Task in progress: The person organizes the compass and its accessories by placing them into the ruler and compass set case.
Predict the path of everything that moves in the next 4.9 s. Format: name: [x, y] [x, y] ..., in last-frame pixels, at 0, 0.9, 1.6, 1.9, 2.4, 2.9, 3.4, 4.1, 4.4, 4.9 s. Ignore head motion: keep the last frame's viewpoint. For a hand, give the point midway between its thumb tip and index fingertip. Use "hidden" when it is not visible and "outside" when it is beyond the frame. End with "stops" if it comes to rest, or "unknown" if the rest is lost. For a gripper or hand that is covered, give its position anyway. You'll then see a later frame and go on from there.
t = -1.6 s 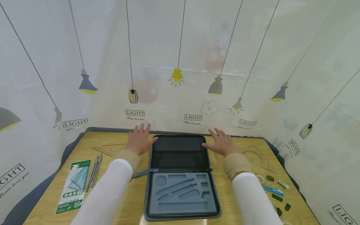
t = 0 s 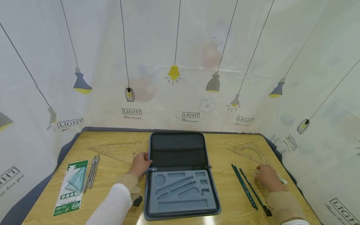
small clear tape roll: [258, 173] [239, 165] [215, 164] [205, 164] [180, 171] [158, 180] stops
right hand: [254, 169] [236, 163] [213, 162] [203, 162] [180, 168] [160, 176] stops

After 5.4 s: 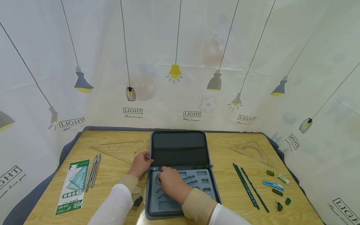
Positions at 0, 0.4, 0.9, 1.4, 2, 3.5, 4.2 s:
dark green pencil: [255, 189] [255, 189] [255, 189] [255, 189] [255, 190] [228, 177] [192, 190]
right hand: [161, 176] [163, 176] [204, 170] unknown

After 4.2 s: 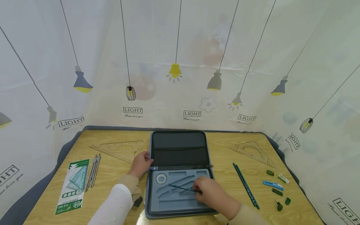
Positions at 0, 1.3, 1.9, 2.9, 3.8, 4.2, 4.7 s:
dark green pencil: [192, 190] [184, 202] stops
right hand: [197, 188] [188, 197] [188, 197] [231, 176] [248, 182] [249, 181] [245, 181]

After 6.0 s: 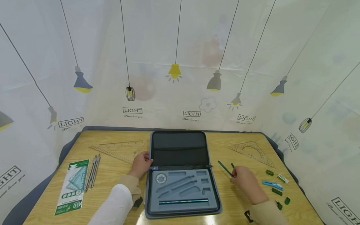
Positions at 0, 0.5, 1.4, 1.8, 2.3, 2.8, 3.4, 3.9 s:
dark green pencil: [233, 176] [215, 179] [182, 201] stops
right hand: [231, 175] [213, 178] [184, 200] [181, 199] [183, 200] [185, 199] [184, 200] [194, 191]

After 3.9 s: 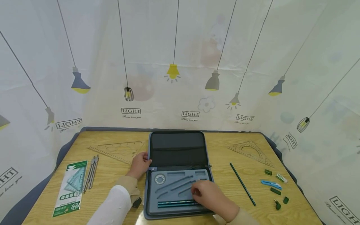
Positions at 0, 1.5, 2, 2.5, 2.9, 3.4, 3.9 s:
dark green pencil: [242, 184] [242, 183] [239, 181] [229, 179] [206, 183] [184, 201] [182, 202]
right hand: [193, 191] [243, 184] [238, 181] [227, 178] [209, 184] [191, 199] [188, 201]

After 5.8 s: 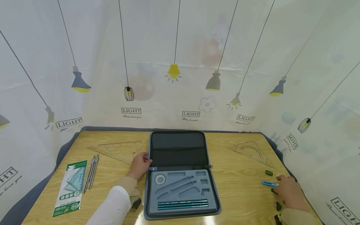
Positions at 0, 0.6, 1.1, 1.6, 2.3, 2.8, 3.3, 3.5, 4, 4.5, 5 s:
small blue utility knife: [272, 184] [270, 183] [268, 182] [266, 181] [260, 177] [259, 176] [238, 173] [224, 174] [199, 185] [189, 191] [188, 193]

